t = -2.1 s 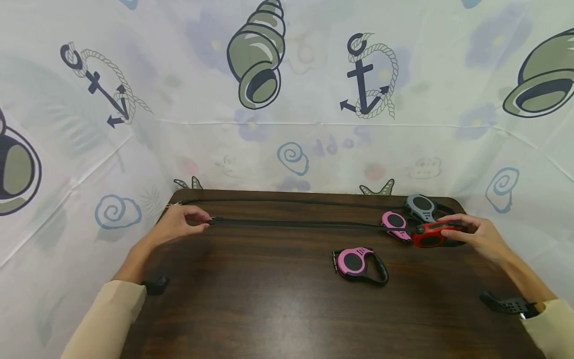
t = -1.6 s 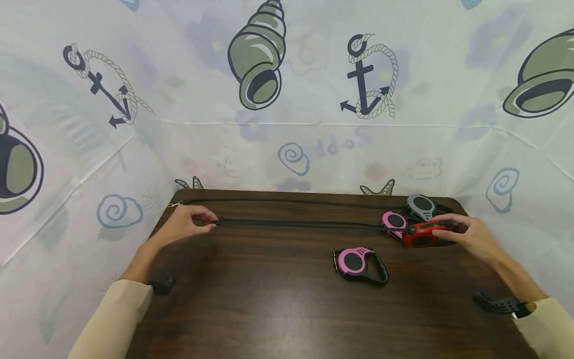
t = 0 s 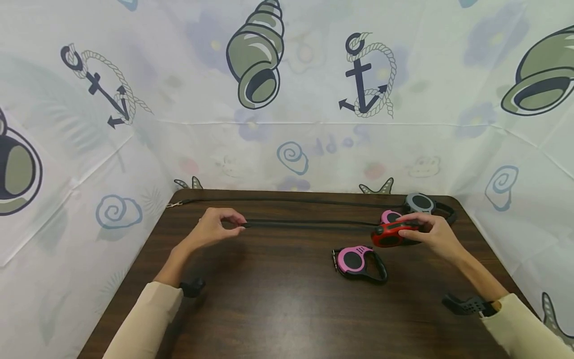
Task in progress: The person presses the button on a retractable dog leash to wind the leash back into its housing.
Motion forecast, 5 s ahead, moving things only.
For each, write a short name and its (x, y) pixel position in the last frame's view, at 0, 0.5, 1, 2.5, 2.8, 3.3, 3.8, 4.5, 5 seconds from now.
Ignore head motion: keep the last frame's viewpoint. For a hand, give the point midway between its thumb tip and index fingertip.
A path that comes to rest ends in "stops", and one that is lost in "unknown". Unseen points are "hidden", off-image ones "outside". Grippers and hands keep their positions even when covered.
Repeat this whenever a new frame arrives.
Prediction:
red retractable dog leash: (394, 234) (383, 235) (371, 235) (325, 238) (320, 239) (313, 247) (304, 255) (300, 262) (299, 263)
left hand: (237, 227) (247, 228) (258, 227) (284, 236) (287, 237) (282, 242) (273, 251) (269, 257) (268, 257)
right hand: (391, 226) (381, 226) (369, 226) (321, 231) (316, 231) (309, 234) (299, 241) (297, 250) (297, 250)

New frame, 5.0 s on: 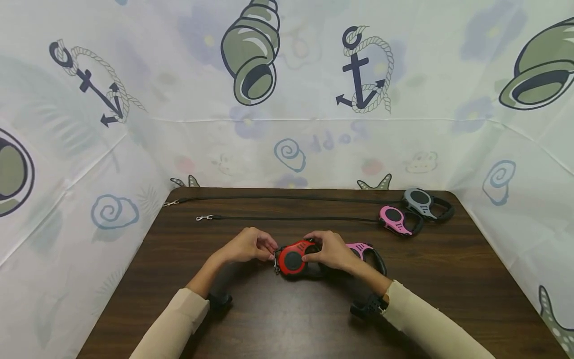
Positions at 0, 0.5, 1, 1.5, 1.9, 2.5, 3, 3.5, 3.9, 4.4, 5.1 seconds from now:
left hand: (267, 255) (268, 254) (266, 252) (258, 238) (243, 227) (225, 220) (213, 218) (210, 217) stops
right hand: (296, 248) (297, 249) (300, 247) (315, 240) (335, 235) (368, 231) (387, 229) (395, 229) stops

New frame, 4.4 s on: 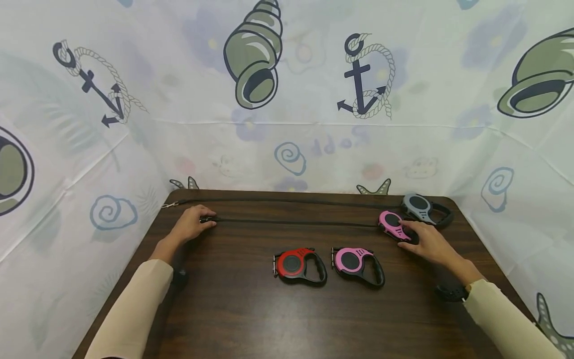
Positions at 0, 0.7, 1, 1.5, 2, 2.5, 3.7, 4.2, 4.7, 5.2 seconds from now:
pink retractable dog leash: (397, 226) (397, 226) (397, 227) (399, 225) (403, 223) (409, 228) (413, 232) (415, 230) (415, 230) (410, 231)
left hand: (209, 218) (206, 221) (205, 224) (204, 224) (203, 226) (200, 227) (196, 221) stops
right hand: (392, 233) (392, 232) (392, 232) (395, 229) (398, 224) (400, 220) (412, 217) (413, 216) (413, 215) (404, 220)

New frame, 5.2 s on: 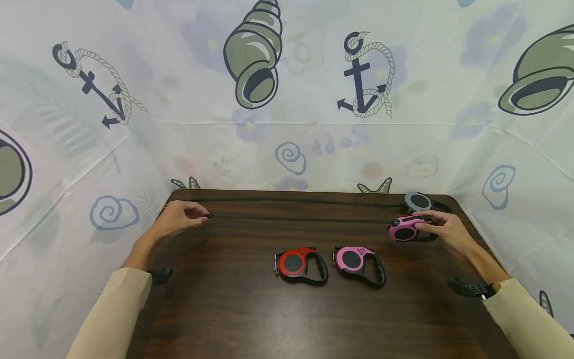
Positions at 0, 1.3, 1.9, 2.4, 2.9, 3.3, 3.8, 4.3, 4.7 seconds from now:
pink retractable dog leash: (411, 229) (390, 227) (384, 225) (378, 224) (367, 222) (362, 221) (356, 221) (351, 221) (343, 220)
left hand: (200, 219) (219, 216) (231, 215) (243, 214) (255, 213) (263, 213) (271, 214) (282, 214) (293, 216)
right hand: (405, 219) (388, 218) (381, 216) (375, 215) (365, 213) (359, 212) (354, 212) (348, 211) (340, 211)

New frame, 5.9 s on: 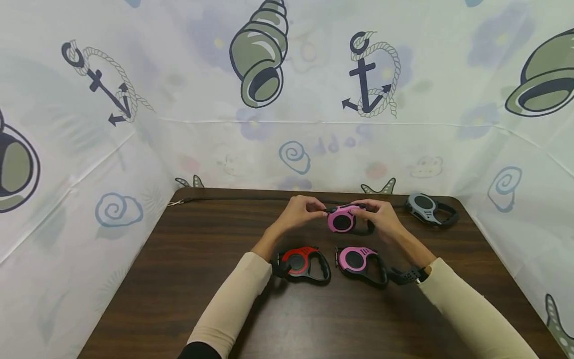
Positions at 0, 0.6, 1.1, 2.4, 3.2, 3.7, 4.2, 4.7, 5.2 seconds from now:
pink retractable dog leash: (348, 220) (352, 228) (354, 228) (353, 233) stops
left hand: (318, 213) (320, 222) (323, 224) (310, 221) (258, 208) (218, 201) (194, 203) (191, 204) (185, 207)
right hand: (344, 207) (348, 214) (350, 218) (359, 220) (391, 223) (416, 222) (421, 221) (421, 222) (427, 224)

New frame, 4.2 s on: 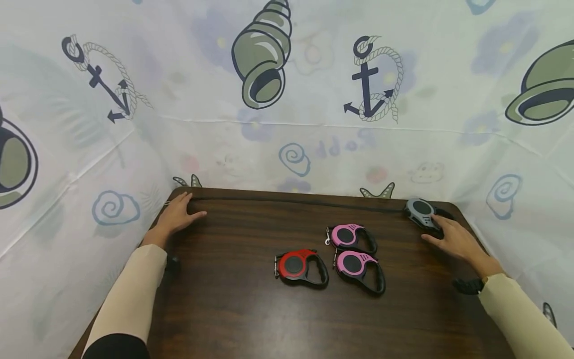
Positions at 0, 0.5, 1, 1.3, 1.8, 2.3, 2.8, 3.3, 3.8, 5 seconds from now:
gray retractable dog leash: (427, 214) (427, 215) (429, 216) (432, 218) (435, 220) (437, 221) (437, 221) (441, 220) (448, 222) (462, 240)
left hand: (192, 202) (189, 204) (183, 207) (181, 211) (179, 217) (177, 218) (176, 217) (173, 213) (170, 215) (159, 220)
right hand: (419, 226) (420, 227) (425, 229) (428, 232) (432, 233) (434, 233) (436, 232) (441, 225) (451, 221) (462, 227)

